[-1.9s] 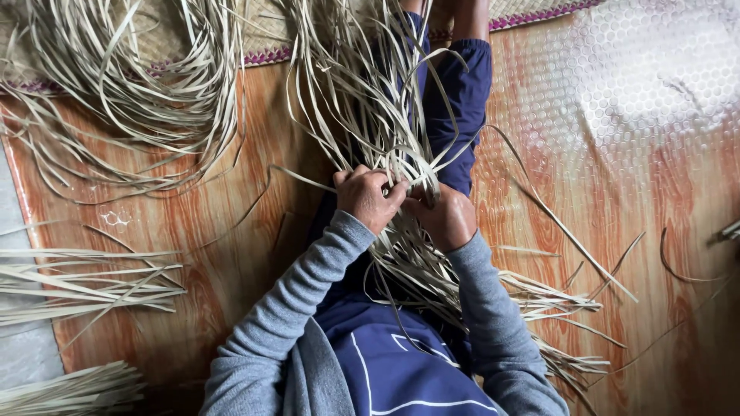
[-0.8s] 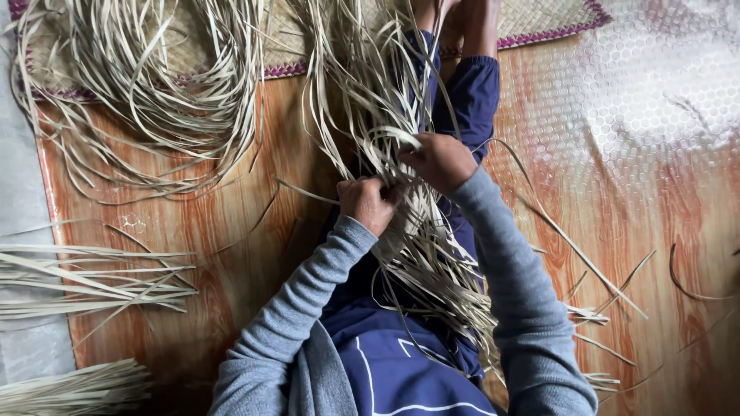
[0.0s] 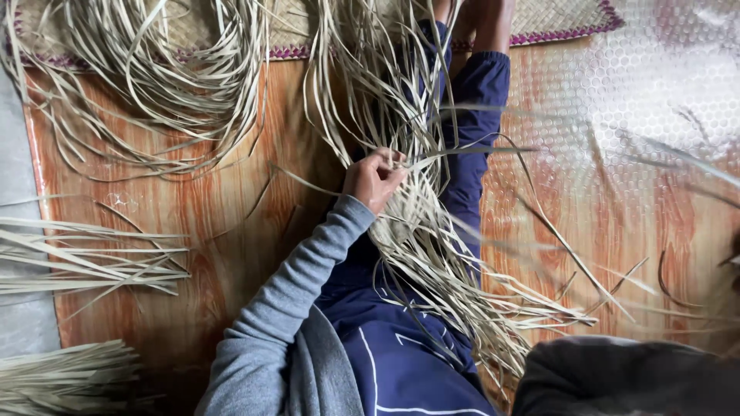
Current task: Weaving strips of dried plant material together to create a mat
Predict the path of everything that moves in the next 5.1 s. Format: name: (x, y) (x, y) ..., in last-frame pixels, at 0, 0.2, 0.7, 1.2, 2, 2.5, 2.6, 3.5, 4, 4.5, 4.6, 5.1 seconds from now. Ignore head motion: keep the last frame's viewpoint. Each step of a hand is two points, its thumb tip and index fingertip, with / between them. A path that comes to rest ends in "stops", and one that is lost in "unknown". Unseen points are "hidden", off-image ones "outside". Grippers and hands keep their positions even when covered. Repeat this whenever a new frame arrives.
partly woven mat of dried plant strips: (407, 199) (404, 198) (391, 205) (395, 200) (404, 190) (406, 189) (406, 189) (408, 197) stops
left hand: (402, 170)/(396, 168) (411, 168)/(400, 173) (283, 60)/(285, 54) unknown

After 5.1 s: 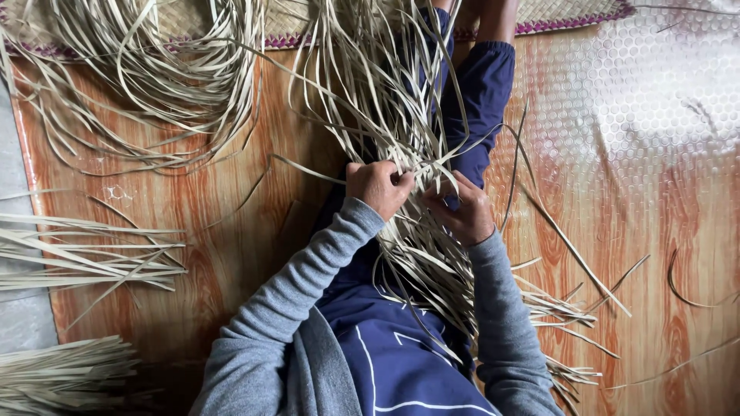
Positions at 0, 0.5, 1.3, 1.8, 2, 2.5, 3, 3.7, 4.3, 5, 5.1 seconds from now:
left hand: (414, 173)/(397, 183) (416, 171)/(403, 174) (412, 173)/(402, 176) (412, 182)/(401, 187) (411, 176)/(401, 183) (414, 174)/(401, 182) (412, 181)/(400, 183) (415, 183)/(398, 184) (416, 178)/(403, 168) (412, 173)/(399, 180) (413, 173)/(400, 181)
right hand: (422, 200)/(428, 196) (421, 201)/(427, 201) (431, 188)/(442, 194) (414, 172)/(424, 170) (418, 191)/(421, 185) (429, 207)/(416, 197) (429, 181)/(424, 182) (421, 163)/(422, 163) (419, 181)/(430, 177) (425, 201)/(417, 200) (426, 201)/(419, 200)

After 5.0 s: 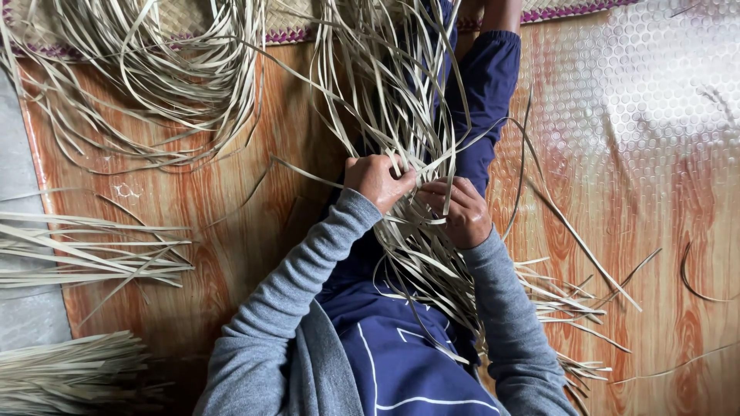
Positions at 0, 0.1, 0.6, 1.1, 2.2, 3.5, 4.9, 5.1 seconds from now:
left hand: (414, 170)/(401, 176) (415, 169)/(402, 178) (416, 178)/(404, 185) (415, 177)/(400, 179) (420, 173)/(410, 176) (418, 173)/(411, 175) (426, 171)/(415, 172) (429, 170)/(417, 172)
right hand: (427, 198)/(419, 197) (428, 198)/(421, 198) (413, 144)/(419, 146) (416, 158)/(421, 153) (423, 193)/(438, 190) (432, 157)/(434, 155) (441, 192)/(449, 185) (437, 199)/(449, 194)

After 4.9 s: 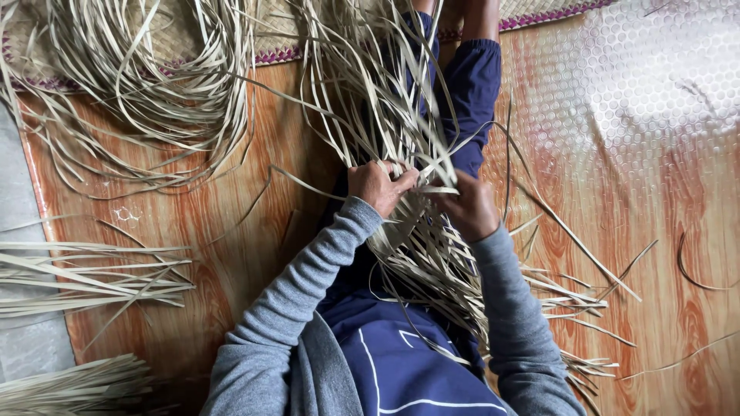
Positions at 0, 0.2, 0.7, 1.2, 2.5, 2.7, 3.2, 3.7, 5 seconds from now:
partly woven mat of dried plant strips: (408, 200) (410, 201) (410, 197) (404, 196) (412, 187) (412, 198) (383, 212) (383, 215) (406, 214)
left hand: (414, 177)/(404, 179) (416, 176)/(406, 179) (418, 174)/(400, 176) (413, 171)/(397, 171) (424, 157)/(412, 152) (422, 179)/(407, 171) (339, 99)/(327, 102) (381, 178)/(340, 186) (398, 185)/(391, 182)
right hand: (429, 195)/(436, 189) (426, 203)/(438, 197) (417, 177)/(432, 171) (431, 172)/(436, 158) (433, 271)/(452, 253) (392, 207)/(389, 188) (411, 240)/(414, 200) (406, 240)/(414, 200) (445, 224)/(448, 220)

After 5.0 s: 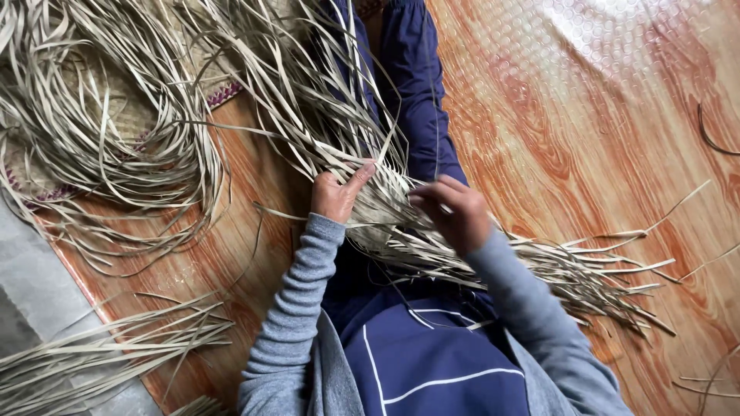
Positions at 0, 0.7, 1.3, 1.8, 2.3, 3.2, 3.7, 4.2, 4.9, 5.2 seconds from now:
partly woven mat of dried plant strips: (379, 202) (378, 203) (377, 203) (375, 200) (369, 202) (361, 208) (370, 197) (368, 213) (375, 204) (376, 201)
left hand: (368, 176)/(362, 175) (377, 174)/(363, 181) (370, 165)/(362, 181) (371, 164)/(364, 181) (361, 167)/(360, 185) (337, 203)/(336, 203) (52, 348)/(72, 326) unknown
right hand: (414, 201)/(414, 196) (394, 198)/(395, 197) (586, 288)/(588, 286) unknown

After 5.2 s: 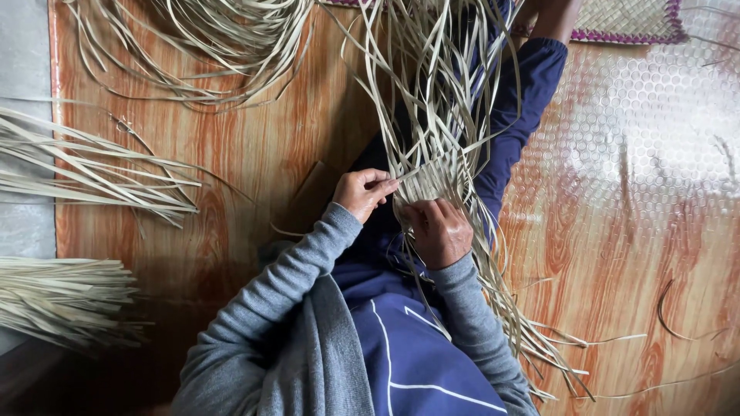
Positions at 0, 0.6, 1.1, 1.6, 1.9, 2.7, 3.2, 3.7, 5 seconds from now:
partly woven mat of dried plant strips: (430, 185) (435, 185) (439, 184) (441, 185) (438, 190) (435, 192) (438, 192) (443, 187) (448, 188)
left hand: (398, 183)/(392, 182) (401, 183)/(397, 185) (407, 190)/(402, 191) (409, 194)/(407, 192) (409, 193)/(405, 195) (413, 197)/(409, 191) (412, 193)/(409, 192) (409, 190)/(405, 190) (421, 194)/(413, 197)
right hand: (407, 209)/(416, 208) (407, 220)/(414, 216) (418, 204)/(423, 201) (419, 200)/(425, 200) (418, 176)/(421, 164) (422, 167)/(432, 180) (426, 178)/(434, 174) (432, 224)/(422, 219) (436, 198)/(440, 208)

